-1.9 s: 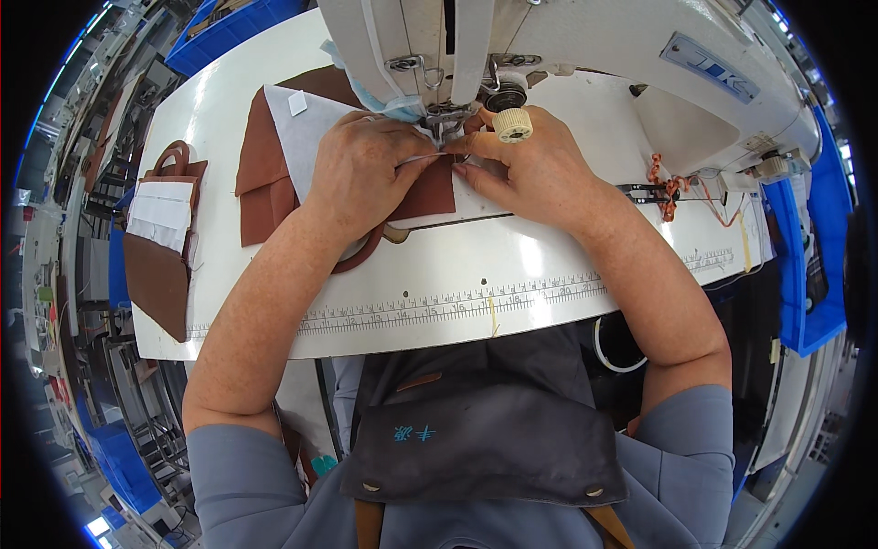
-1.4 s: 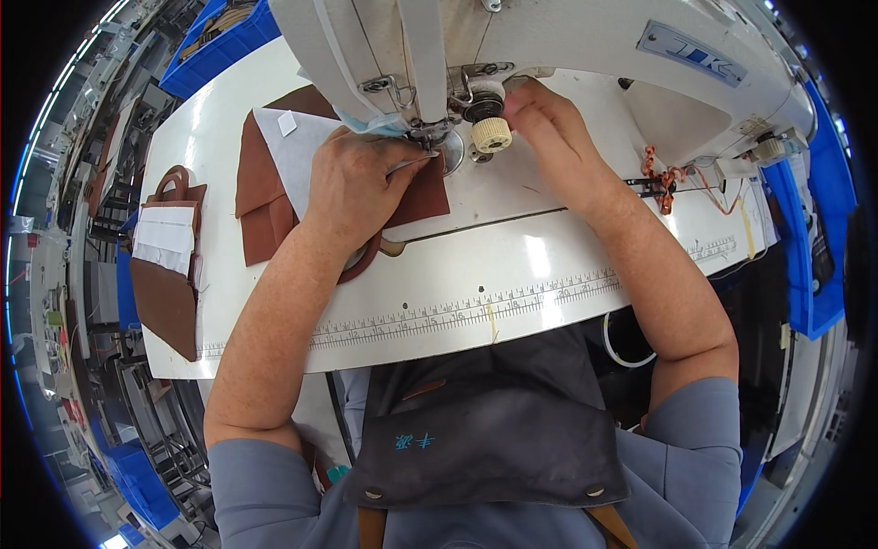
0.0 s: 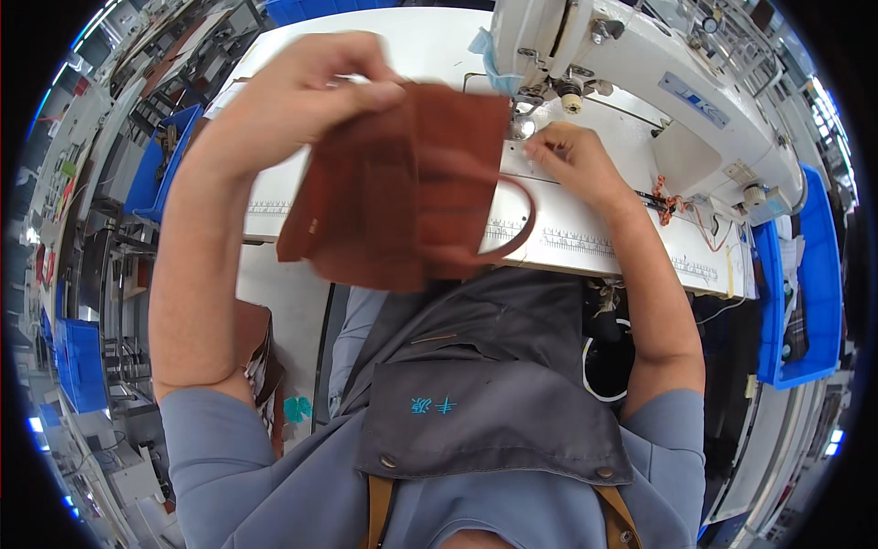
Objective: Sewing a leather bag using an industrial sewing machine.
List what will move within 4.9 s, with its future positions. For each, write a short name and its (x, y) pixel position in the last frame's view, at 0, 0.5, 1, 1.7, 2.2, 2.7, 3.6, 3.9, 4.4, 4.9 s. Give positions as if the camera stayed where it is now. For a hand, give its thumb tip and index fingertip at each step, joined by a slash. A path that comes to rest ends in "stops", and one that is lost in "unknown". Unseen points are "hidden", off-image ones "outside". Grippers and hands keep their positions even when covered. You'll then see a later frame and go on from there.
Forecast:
brown leather bag panel with handle and white lining: (398, 185) (385, 204) (395, 207) (420, 196) (409, 220) (425, 232) (434, 236) (440, 244) (437, 243) (413, 213)
left hand: (389, 100)/(369, 112) (276, 182)/(284, 185) (275, 172)/(275, 169) (361, 140)/(342, 145) (469, 167)/(477, 144) (457, 166)/(449, 156) (435, 185)/(421, 180) (436, 193)/(420, 192) (442, 183)/(433, 175) (435, 144)/(427, 137)
right hand: (529, 146)/(530, 149) (491, 172)/(449, 174) (458, 191)/(444, 193) (462, 163)/(466, 181) (471, 168)/(465, 180) (478, 185)/(485, 171) (493, 217)/(502, 218) (498, 221)/(511, 224) (497, 226)/(516, 229) (472, 191)/(490, 198)

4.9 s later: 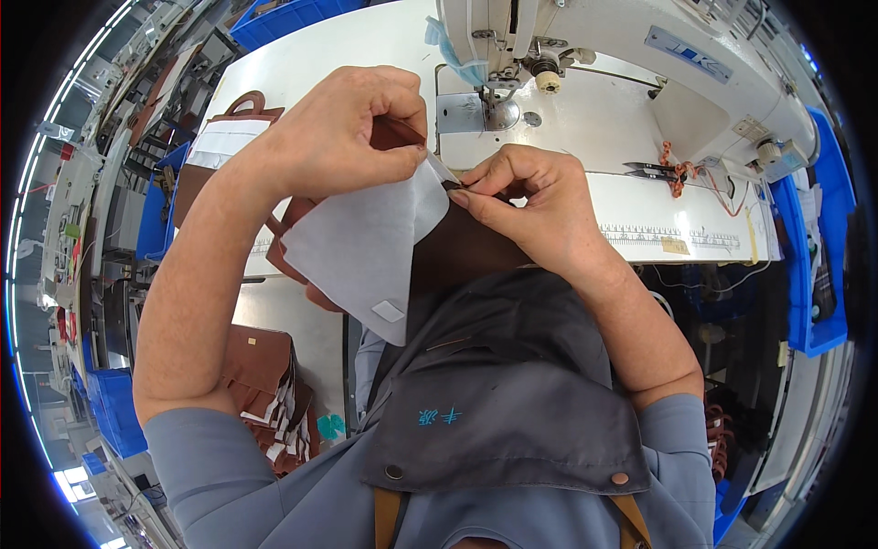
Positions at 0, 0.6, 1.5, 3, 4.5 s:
brown leather bag panel with handle and white lining: (398, 233) (415, 223) (415, 212) (416, 170) (412, 157)
left hand: (408, 156)/(398, 149) (442, 154)/(442, 148) (453, 180)/(455, 161) (469, 119)/(478, 103) (479, 132)/(480, 124)
right hand: (458, 198)/(480, 203) (476, 195)/(469, 177) (491, 209)/(482, 181) (500, 162)/(494, 134) (499, 136)/(499, 129)

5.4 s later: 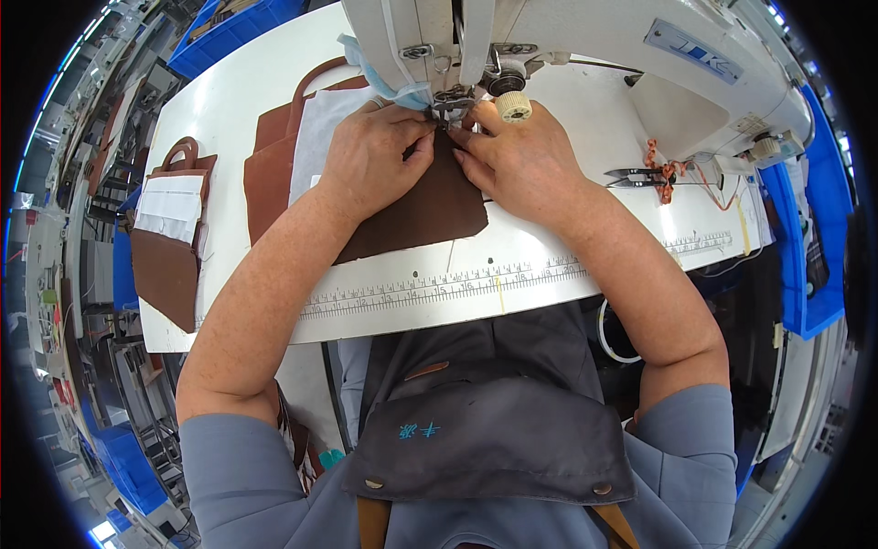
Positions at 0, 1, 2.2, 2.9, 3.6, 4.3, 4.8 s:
brown leather bag panel with handle and white lining: (350, 172) (345, 132) (317, 136) (346, 286) (235, 442) (247, 405) (245, 400)
left hand: (423, 137)/(427, 126) (422, 165)/(427, 129) (403, 137)/(391, 90) (355, 175)/(335, 132) (194, 352)/(207, 333) (216, 435)/(216, 433) (211, 413)/(213, 413)
right hand: (462, 159)/(465, 139) (471, 161)/(464, 143) (481, 155)/(474, 136) (428, 246)/(408, 188) (455, 258)/(444, 239) (484, 219)/(472, 204) (478, 226)/(465, 211)

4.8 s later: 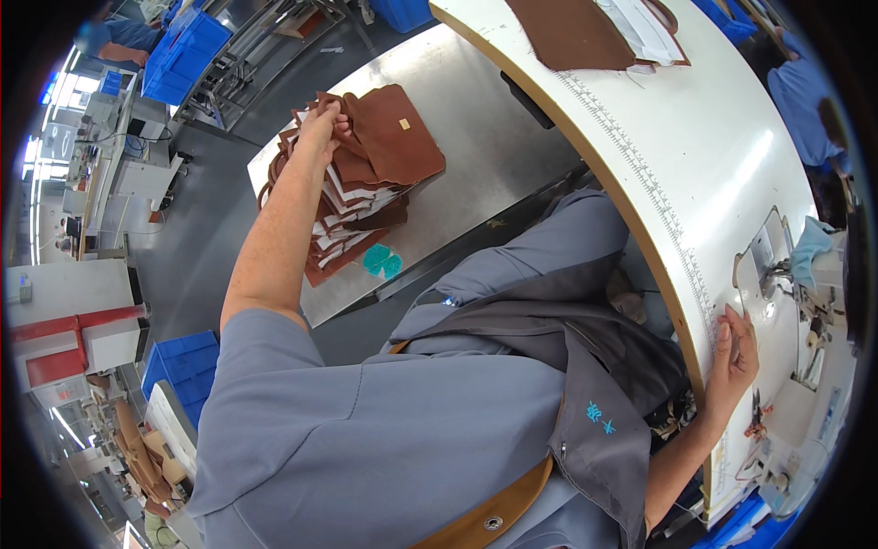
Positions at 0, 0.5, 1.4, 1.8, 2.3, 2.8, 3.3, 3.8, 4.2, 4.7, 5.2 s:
brown leather bag panel with handle and white lining: (381, 137) (606, 214) stops
brown leather bag panel with handle and white lining: (597, 30) (597, 30) outside outside (656, 44) (657, 283) (690, 315) (685, 297) (698, 326) (716, 362) (720, 377)
left hand: (336, 104)/(336, 107) (471, 15)/(469, 5) (673, 4)/(666, 9) outside unknown
right hand: (725, 326)/(727, 310) (713, 328)/(716, 316) (652, 67)/(661, 35) (613, 56)/(616, 34) (669, 65)/(664, 63) (761, 251)/(743, 227) (734, 287)/(743, 264) (737, 274)/(741, 265) (739, 297)/(750, 285) (718, 370)/(737, 372) (720, 390)/(738, 387)

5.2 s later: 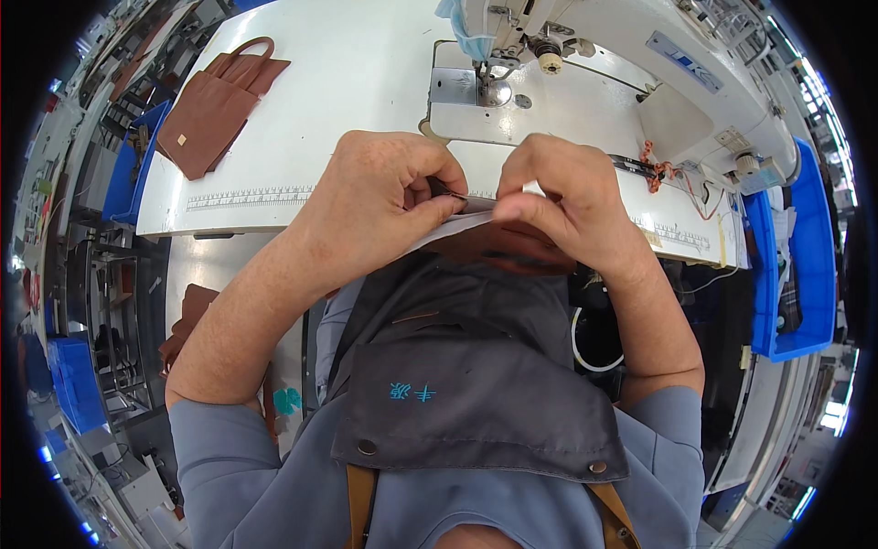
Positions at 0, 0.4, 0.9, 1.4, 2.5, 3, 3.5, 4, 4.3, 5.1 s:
brown leather bag panel with handle and white lining: (460, 233) (449, 241) (444, 245) (446, 246) (447, 234) (458, 214) (474, 198) (471, 200) (470, 197) (464, 190)
left hand: (451, 205)/(453, 193) (459, 196)/(454, 166) (447, 200)/(444, 173) (444, 207)/(442, 180) (432, 198)/(432, 183) (470, 110)/(467, 93) (464, 133)/(478, 106) (459, 132)/(471, 108) (461, 129)/(475, 103) (456, 123)/(473, 96)
right hand: (486, 236)/(512, 206) (487, 218)/(509, 199) (480, 214)/(500, 192) (482, 214)/(496, 206) (478, 192)/(496, 182) (518, 126)/(499, 116) (517, 116)/(498, 106) (517, 117)/(497, 108) (522, 114)/(498, 103) (526, 109)/(500, 100)

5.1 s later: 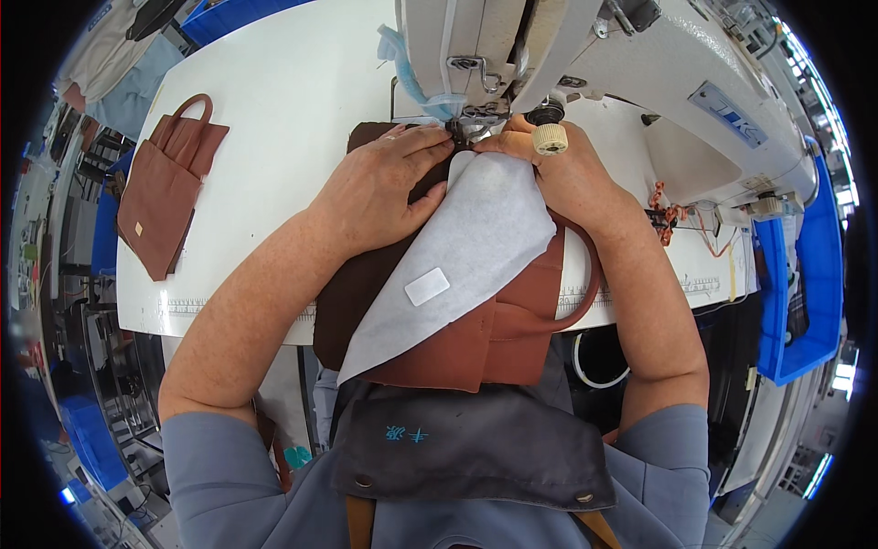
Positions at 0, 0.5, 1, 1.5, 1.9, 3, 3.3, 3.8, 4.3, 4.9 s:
brown leather bag panel with handle and white lining: (446, 261) (435, 257) (438, 253) (440, 252) (440, 251) (432, 248) (470, 295) (470, 295) (507, 287) (451, 276)
black zippered pouch with plaid back: hidden (234, 49) (234, 49) (234, 49) (234, 49) (148, 83) hidden (673, 356) (727, 408) hidden
left hand: (429, 184)/(446, 146) (422, 181)/(440, 145) (440, 178)/(452, 142) (441, 175)/(452, 141) (414, 138)/(407, 95) (117, 91)/(105, 72) unknown
right hand: (514, 154)/(480, 145) (514, 149)/(482, 141) (515, 152)/(484, 142) (520, 153)/(485, 141) (516, 156)/(486, 144) (519, 157)/(501, 142) (657, 320)/(530, 325) (700, 427)/(728, 358) (736, 432)/(737, 424) (735, 391)/(734, 381)

